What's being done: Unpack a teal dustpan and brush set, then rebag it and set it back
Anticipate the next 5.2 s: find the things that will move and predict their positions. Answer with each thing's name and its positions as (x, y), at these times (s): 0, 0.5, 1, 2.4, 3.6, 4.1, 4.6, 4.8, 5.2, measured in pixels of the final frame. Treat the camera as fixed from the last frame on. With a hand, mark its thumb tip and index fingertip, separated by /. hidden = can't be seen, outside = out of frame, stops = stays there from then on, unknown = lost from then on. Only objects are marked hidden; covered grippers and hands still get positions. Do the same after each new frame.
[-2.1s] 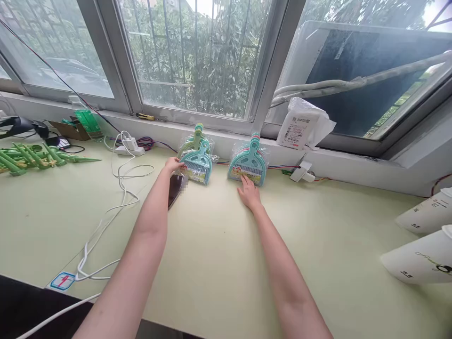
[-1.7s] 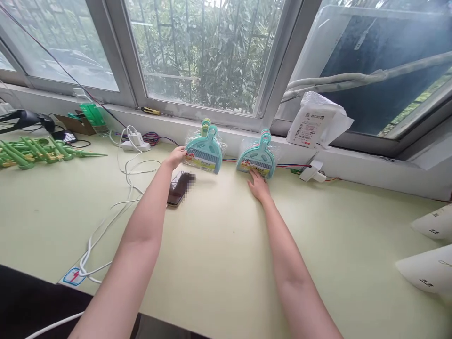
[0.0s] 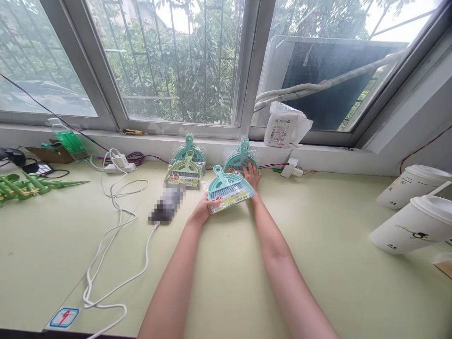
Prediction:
teal dustpan: (228, 187) (223, 183) (219, 182) (235, 197) (253, 204) (259, 207) (268, 205) (247, 214) (236, 209)
small teal brush: (226, 184) (220, 179) (217, 179) (233, 193) (249, 199) (254, 202) (262, 200) (243, 209) (234, 203)
clear plastic bag: (228, 189) (223, 185) (219, 184) (237, 202) (253, 205) (193, 180) (175, 197) stops
colorful label card: (230, 200) (226, 196) (224, 194) (239, 211) (259, 217) (268, 211) (275, 210) (260, 219) (297, 204)
left hand: (221, 202)/(218, 189) (216, 200)/(209, 184) (214, 199)/(206, 184) (229, 216)/(224, 204) (245, 217)/(244, 201) (188, 195)/(193, 188) (209, 200)/(211, 195) (242, 212)/(241, 210) (226, 200)/(229, 205)
right hand: (240, 174)/(243, 163) (239, 173)/(242, 162) (239, 180)/(237, 177) (260, 225)/(244, 212) (263, 210)/(264, 209) (275, 208)/(276, 205) (280, 208)/(281, 206) (264, 213)/(264, 210) (295, 204)/(287, 210)

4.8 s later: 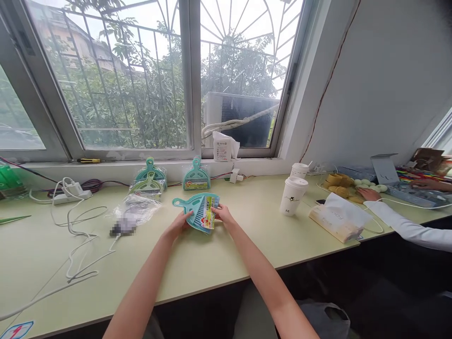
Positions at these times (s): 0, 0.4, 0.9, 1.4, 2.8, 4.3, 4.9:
teal dustpan: (199, 211) (192, 211) (201, 218) (192, 206) (221, 221) (192, 205) (186, 203)
small teal brush: (196, 208) (190, 206) (201, 210) (226, 206) (219, 220) (190, 201) (183, 199)
colorful label card: (209, 213) (235, 198) (260, 201) (260, 201) (260, 201) (241, 200) (212, 213)
left hand: (194, 210)/(195, 210) (183, 205)/(186, 209) (200, 207)/(201, 207) (179, 206)/(181, 203) (200, 222)/(206, 219) (188, 207)/(186, 204) (179, 207)/(179, 203)
right hand: (211, 207)/(212, 206) (231, 198)/(228, 203) (207, 207)/(205, 206) (230, 194)/(224, 197) (211, 219)/(210, 218) (240, 205)/(239, 204) (216, 212)/(213, 209)

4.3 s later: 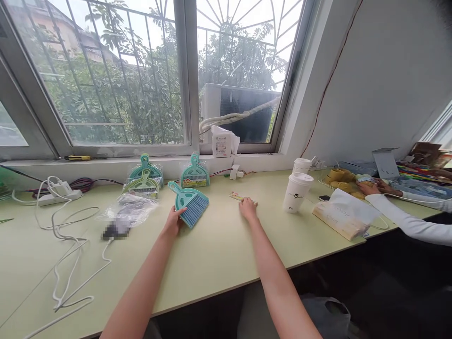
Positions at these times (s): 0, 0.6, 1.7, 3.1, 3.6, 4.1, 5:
teal dustpan: (190, 204) (183, 202) (197, 204) (207, 201) (207, 207) (205, 210) (199, 195)
small teal brush: (188, 200) (181, 198) (195, 200) (203, 198) (203, 205) (201, 208) (196, 191)
clear plastic bag: (131, 210) (131, 210) (131, 210) (156, 218) (170, 207) (166, 206) (193, 190)
colorful label card: (242, 198) (212, 212) (202, 210) (213, 205) (214, 209) (212, 211) (206, 202)
left hand: (186, 207)/(183, 204) (177, 206)/(176, 202) (196, 212)/(191, 204) (182, 216)/(184, 211) (183, 218)/(186, 216) (179, 216)/(183, 209) (190, 202)/(189, 196)
right hand: (241, 203)/(239, 202) (216, 211)/(213, 207) (202, 210)/(205, 200) (215, 205)/(218, 200) (217, 208)/(218, 203) (214, 209)/(215, 204) (210, 203)/(212, 199)

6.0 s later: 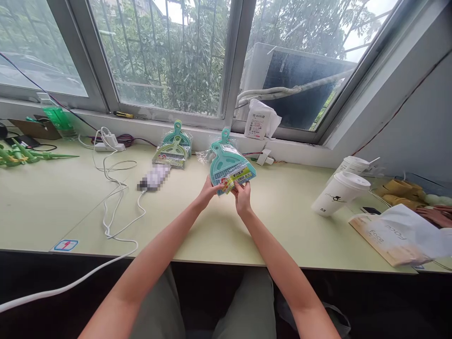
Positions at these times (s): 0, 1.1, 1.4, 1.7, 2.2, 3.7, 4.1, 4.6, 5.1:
teal dustpan: (230, 168) (227, 171) (227, 171) (227, 171) (216, 179) (229, 170) (231, 170) (216, 172) (221, 178)
small teal brush: (227, 163) (225, 166) (225, 166) (225, 166) (211, 173) (226, 164) (228, 165) (214, 169) (220, 174)
clear plastic bag: (226, 163) (226, 166) (226, 166) (226, 167) (216, 173) (229, 169) (231, 170) (217, 173) (222, 179)
colorful label card: (236, 177) (234, 179) (234, 179) (235, 179) (229, 179) (233, 179) (235, 180) (220, 179) (224, 185)
left hand: (224, 182)/(219, 172) (219, 183)/(225, 178) (220, 183)/(226, 180) (220, 184)/(227, 179) (222, 185)/(229, 173) (221, 175)/(220, 172) (225, 180)/(224, 176) (210, 179)/(212, 176) (215, 183)/(216, 182)
right hand: (235, 181)/(240, 176) (232, 182)/(237, 179) (232, 181)/(237, 179) (232, 182)/(237, 180) (224, 184)/(228, 178) (236, 180)/(240, 176) (236, 182)/(240, 176) (252, 179)/(251, 176) (242, 181)/(240, 182)

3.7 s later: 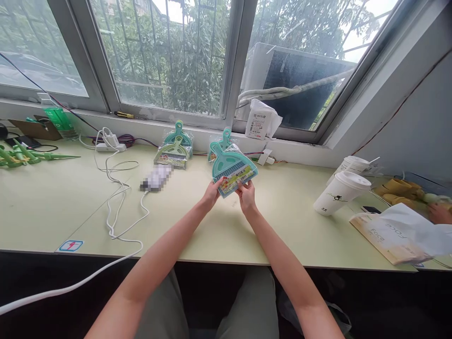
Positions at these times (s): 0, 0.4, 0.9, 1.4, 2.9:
teal dustpan: (232, 170) (233, 171) (218, 173) (224, 178) (224, 160)
small teal brush: (228, 165) (230, 166) (216, 169) (223, 174) (225, 156)
clear plastic bag: (232, 169) (233, 171) (219, 174) (224, 179) (224, 161)
colorful label card: (236, 179) (237, 180) (222, 180) (226, 186) (223, 169)
left hand: (224, 176)/(222, 172) (228, 180)/(226, 176) (213, 179)/(214, 177) (217, 183)/(218, 183) (212, 168)/(211, 167)
right hand: (239, 181)/(242, 176) (238, 182)/(242, 177) (254, 179)/(253, 176) (245, 181)/(242, 182) (238, 172)/(238, 168)

